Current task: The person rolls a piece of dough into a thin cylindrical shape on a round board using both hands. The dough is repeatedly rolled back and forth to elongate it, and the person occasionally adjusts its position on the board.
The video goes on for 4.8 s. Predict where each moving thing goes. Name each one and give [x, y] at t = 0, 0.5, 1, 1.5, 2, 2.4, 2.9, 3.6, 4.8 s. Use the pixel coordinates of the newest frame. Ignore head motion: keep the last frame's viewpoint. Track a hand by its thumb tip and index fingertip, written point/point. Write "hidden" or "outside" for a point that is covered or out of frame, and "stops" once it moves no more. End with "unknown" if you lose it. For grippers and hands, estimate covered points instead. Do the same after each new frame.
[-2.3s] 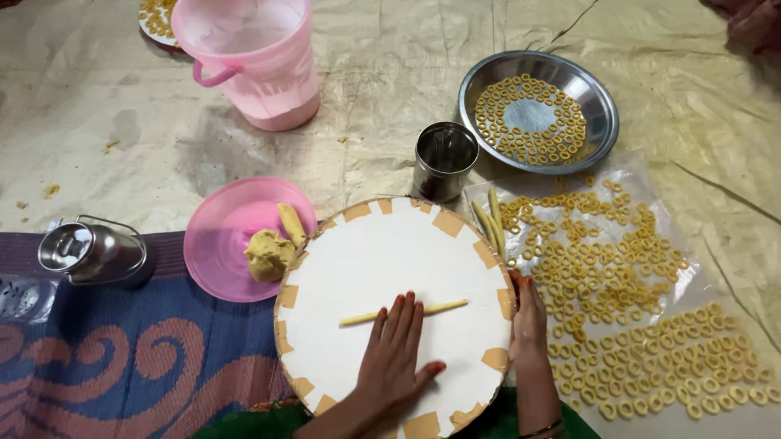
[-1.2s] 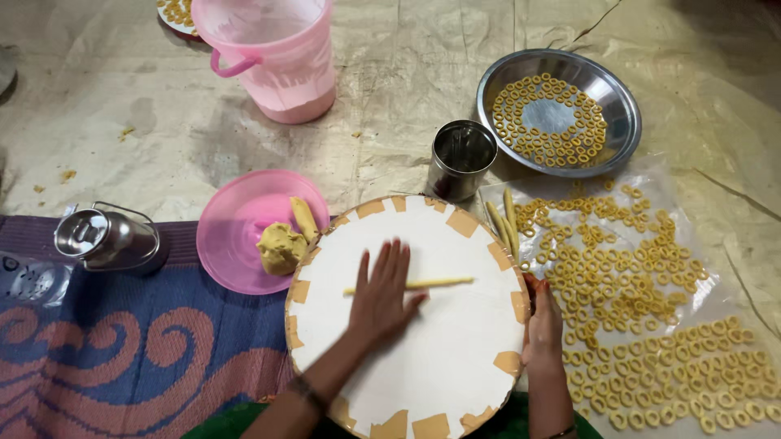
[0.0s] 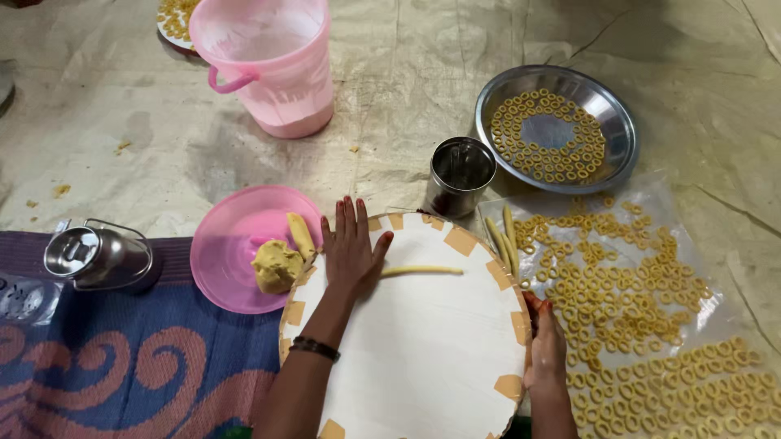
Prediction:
yellow dough rope: [398, 271] [396, 328] [393, 274] [396, 336] [392, 273] [400, 325] [396, 281] [401, 329] [399, 286]
left hand: [389, 234]/[358, 199] [400, 343]/[366, 291] [422, 224]/[384, 194] [456, 374]/[427, 313] [437, 220]/[402, 187] [473, 357]/[445, 298] [457, 243]/[425, 205] [486, 361]/[456, 301] [439, 260]/[404, 221]

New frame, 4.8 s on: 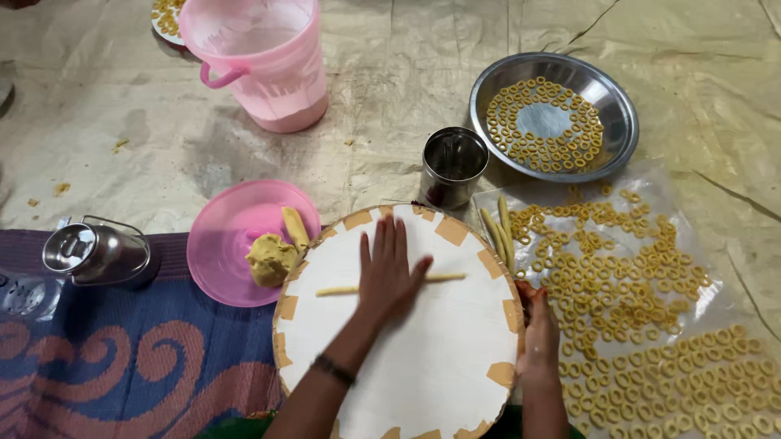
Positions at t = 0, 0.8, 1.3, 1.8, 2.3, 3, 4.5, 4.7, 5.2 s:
yellow dough rope: [390, 284] [393, 301] [392, 314] [389, 282] [393, 324] [382, 266] [392, 322] [385, 285] [403, 322]
left hand: [430, 258]/[395, 220] [428, 313]/[401, 262] [398, 332]/[369, 281] [388, 266]/[361, 222] [397, 358]/[372, 301] [374, 245]/[348, 205] [467, 342]/[432, 282] [441, 251]/[405, 210] [484, 353]/[450, 292]

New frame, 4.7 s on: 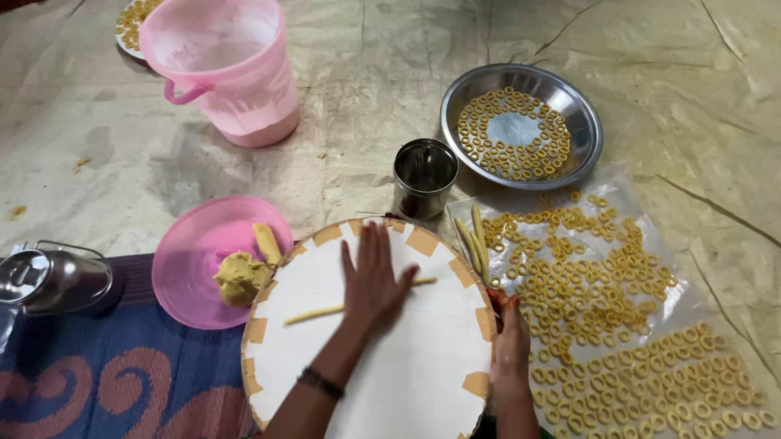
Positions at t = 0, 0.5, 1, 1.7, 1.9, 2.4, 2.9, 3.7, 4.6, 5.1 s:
yellow dough rope: [360, 304] [379, 341] [370, 299] [390, 346] [377, 305] [382, 338] [367, 296] [369, 308] [369, 306] [373, 345]
left hand: [415, 266]/[378, 226] [461, 368]/[426, 307] [431, 255]/[394, 219] [483, 374]/[444, 315] [455, 280]/[420, 237] [448, 368]/[410, 310] [414, 264]/[379, 223] [403, 293]/[375, 245] [386, 288]/[356, 244] [380, 383]/[344, 326]

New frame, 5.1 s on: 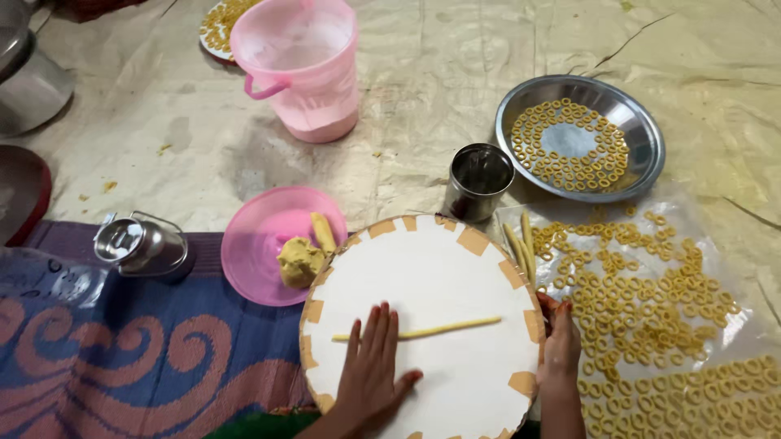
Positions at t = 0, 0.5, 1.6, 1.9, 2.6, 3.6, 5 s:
yellow dough rope: [416, 333] [408, 277] [408, 287] [405, 296] [397, 301] [393, 305] [371, 314]
left hand: [421, 370]/[389, 312] [402, 254]/[374, 217] [390, 272]/[365, 232] [376, 320]/[356, 283] [376, 305]/[375, 271] [411, 311]/[411, 299] [410, 315]/[409, 305]
right hand: [569, 304]/[539, 296] [570, 305]/[538, 297] [570, 304]/[538, 296] [558, 303]/[543, 296] [436, 313]/[439, 293] [423, 313]/[420, 300] [597, 272]/[596, 262]

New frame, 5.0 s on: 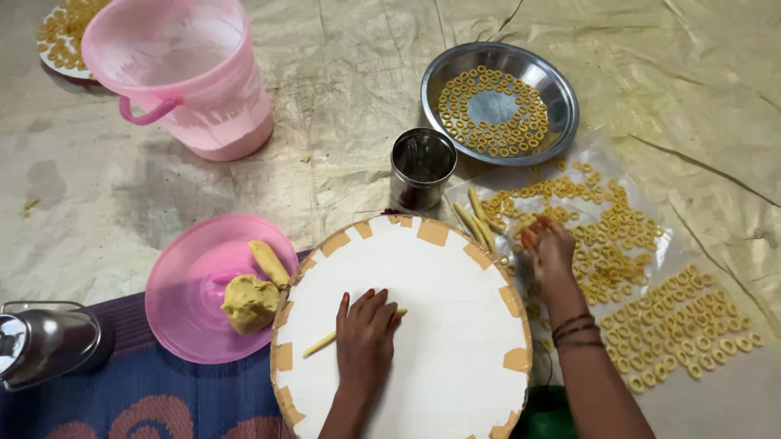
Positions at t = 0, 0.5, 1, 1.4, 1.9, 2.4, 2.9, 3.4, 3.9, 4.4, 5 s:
yellow dough rope: [355, 328] [379, 328] [380, 293] [390, 334] [389, 310] [392, 295] [402, 346] [390, 291] [397, 339] [392, 318] [388, 297]
left hand: [396, 316]/[393, 307] [442, 346]/[423, 306] [439, 269]/[399, 229] [471, 359]/[430, 304] [464, 313]/[424, 266] [462, 276]/[423, 237] [501, 394]/[458, 333] [434, 267]/[392, 228] [447, 364]/[409, 310] [439, 327]/[401, 276] [402, 259]/[360, 222]
right hand: [544, 226]/[541, 216] [517, 283]/[510, 272] [516, 276]/[501, 268] [514, 273]/[497, 270] [517, 272]/[497, 269] [520, 271]/[498, 267] [520, 269]/[497, 269] [521, 268]/[500, 267] stops

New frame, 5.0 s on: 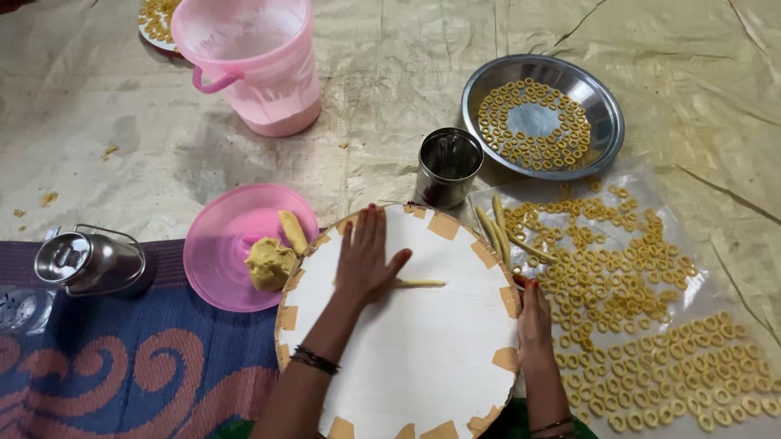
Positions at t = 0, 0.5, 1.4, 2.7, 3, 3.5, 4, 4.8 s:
yellow dough rope: [389, 284] [385, 329] [384, 330] [379, 318] [377, 289] [369, 333] [380, 302] [380, 296]
left hand: [409, 251]/[376, 210] [397, 360]/[370, 299] [395, 365]/[369, 304] [243, 285]/[275, 258] [258, 274]/[296, 258] [254, 267]/[294, 252] stops
right hand: [535, 281]/[513, 278] [532, 279]/[510, 277] [533, 279]/[510, 276] [386, 309]/[409, 267] [383, 243]/[399, 209] [377, 329]/[395, 287] [390, 280]/[402, 241] [312, 259]/[331, 223]

